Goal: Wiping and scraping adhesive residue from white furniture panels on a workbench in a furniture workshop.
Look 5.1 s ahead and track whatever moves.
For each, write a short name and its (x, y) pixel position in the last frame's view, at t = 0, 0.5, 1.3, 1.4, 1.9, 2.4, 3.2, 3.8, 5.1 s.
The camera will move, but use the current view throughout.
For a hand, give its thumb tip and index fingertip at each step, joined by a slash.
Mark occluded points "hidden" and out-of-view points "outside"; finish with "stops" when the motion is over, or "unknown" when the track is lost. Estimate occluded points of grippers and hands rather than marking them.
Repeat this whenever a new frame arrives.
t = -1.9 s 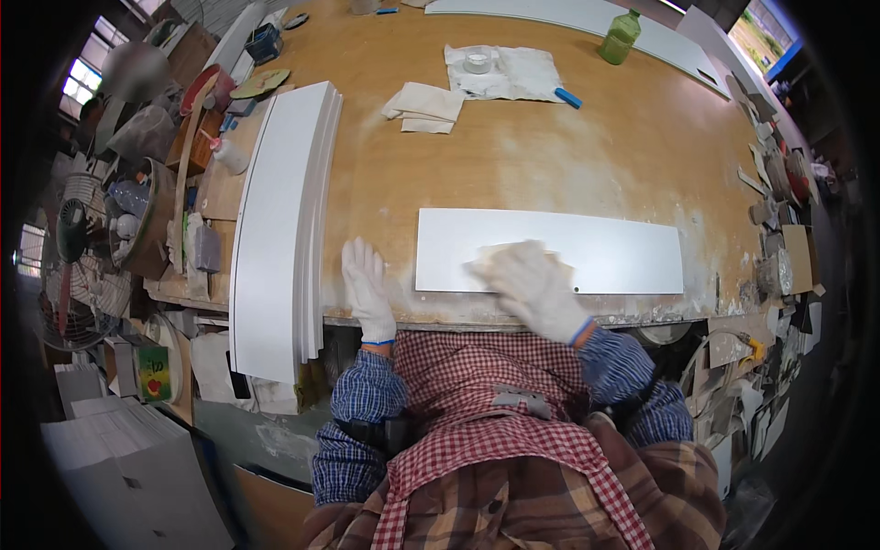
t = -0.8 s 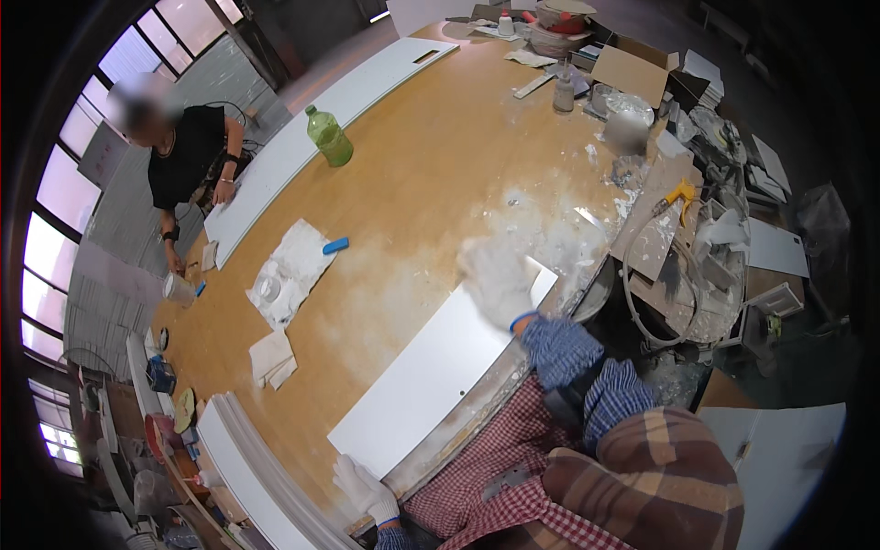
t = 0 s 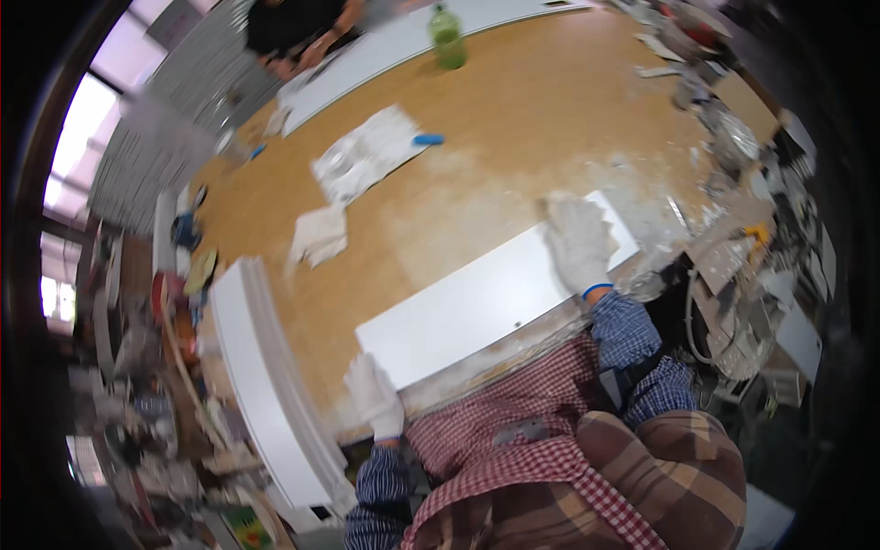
white furniture panel: (495, 294) (482, 302) (508, 326) (508, 323) (512, 316) (501, 322) (502, 319) (496, 322) (471, 342)
beige wiping cloth: (572, 223) (386, 369) (608, 220) (608, 218) (667, 214) (458, 375) (556, 216) (523, 229) (483, 359)
left hand: (381, 374)/(371, 358) (347, 381)/(338, 364) (432, 431)/(410, 407) (420, 425)/(407, 402) (424, 425)/(422, 408) (410, 417)/(425, 403) (406, 421)/(427, 414) (399, 417)/(419, 410) (368, 422)/(424, 389)
right hand: (539, 243)/(541, 223) (379, 394)/(356, 378) (604, 233)/(611, 208) (604, 231)/(610, 205) (645, 243)/(643, 225) (461, 399)/(445, 385) (528, 238)/(523, 219) (497, 241)/(499, 233) (497, 380)/(477, 373)

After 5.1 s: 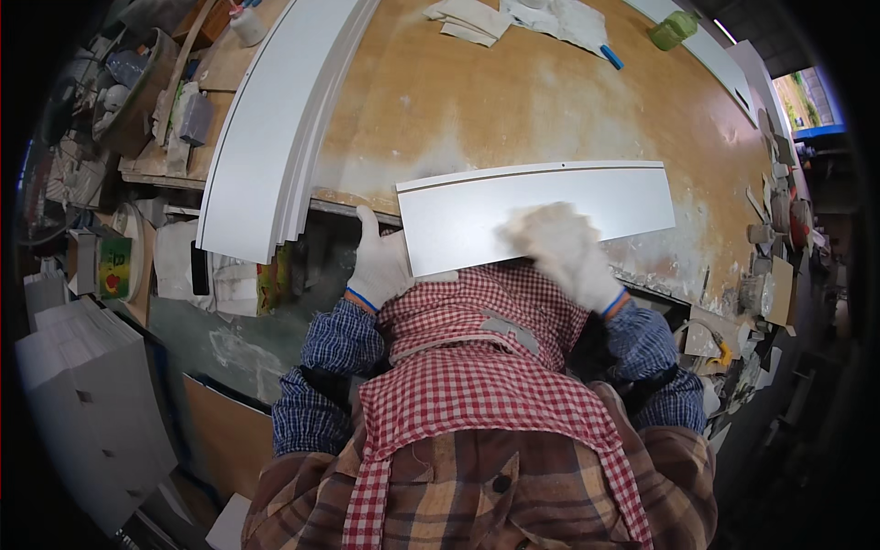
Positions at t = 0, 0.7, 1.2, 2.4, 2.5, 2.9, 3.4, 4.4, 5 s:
white furniture panel: (543, 209) (601, 213) (605, 214) (602, 174) (601, 180) (588, 178) (589, 178) (589, 176) (580, 176)
beige wiping cloth: (542, 231) (546, 187) (658, 175) (485, 180) (551, 179) (665, 189) (663, 187) stops
left hand: (356, 204)/(444, 214) (420, 223)/(431, 222) (412, 222)/(425, 223) (400, 159)/(416, 163) (405, 162)/(412, 160) (386, 157)/(395, 160) (384, 155)/(396, 160) (382, 156)/(397, 162) (375, 153)/(387, 167)
right hand: (536, 259)/(525, 238) (517, 202)/(516, 171) (639, 172)/(650, 158) (476, 227)/(453, 191) (534, 211)/(522, 172) (651, 204)/(658, 177) (648, 202)/(657, 179) (648, 194)/(660, 173) (649, 194)/(662, 171)

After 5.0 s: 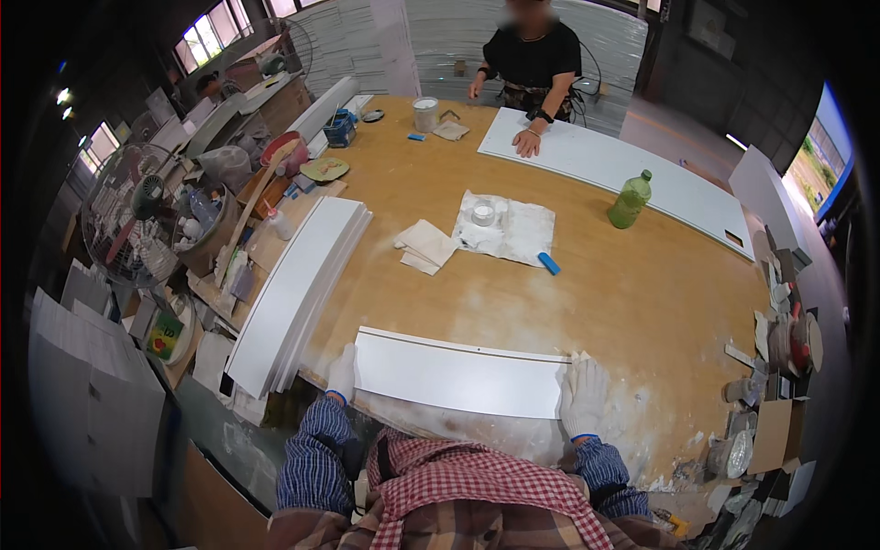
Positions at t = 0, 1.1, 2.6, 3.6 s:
white furniture panel: (465, 379) (474, 379) (477, 383) (445, 372)
beige wiping cloth: (580, 371) (484, 374) (540, 377) (408, 382)
left hand: (348, 345)/(361, 355) (366, 345)/(363, 357) (368, 353)/(357, 362) (322, 431)/(325, 429)
right hand: (566, 384)/(581, 360) (469, 379)/(474, 360) (515, 381)/(524, 355) (403, 407)/(388, 390)

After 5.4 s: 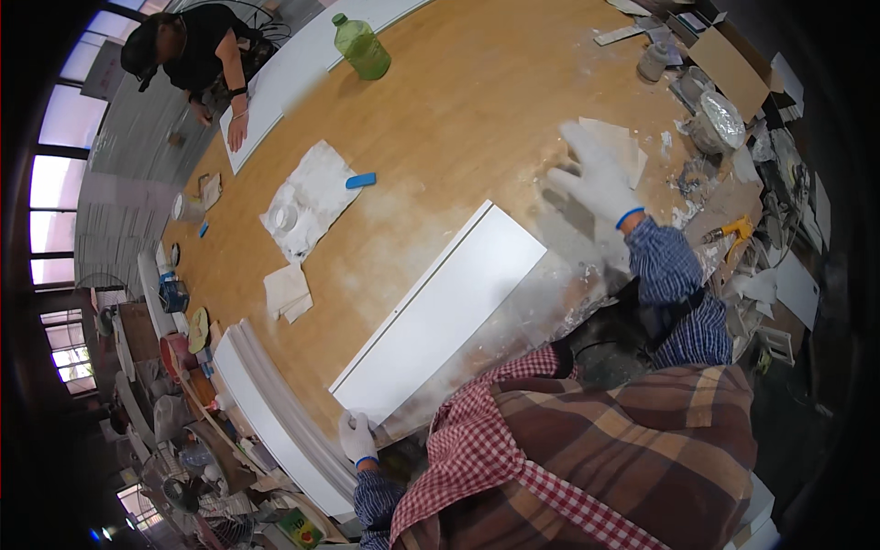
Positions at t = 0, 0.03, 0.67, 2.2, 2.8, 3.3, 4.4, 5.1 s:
white furniture panel: (433, 313) (433, 314) (419, 343) (279, 440) (285, 396) (282, 398) (368, 426) hidden
stack of white panels: (278, 419) (278, 419) (278, 419) hidden (313, 384) (319, 385) (378, 407) (373, 362)
left hand: (360, 416)/(349, 413) (360, 413)/(350, 411) (338, 420)/(350, 415) (358, 501)/(385, 498) (307, 468)/(305, 445) (245, 434)/(247, 413) (324, 478)/(331, 462) (282, 400)/(286, 391)
right hand: (559, 172)/(567, 136) (552, 183)/(560, 149) (531, 231)/(531, 216) (231, 335)/(234, 321) (249, 293)/(266, 287) (270, 334)/(294, 327) (396, 288)/(394, 301) (480, 218)/(472, 232)

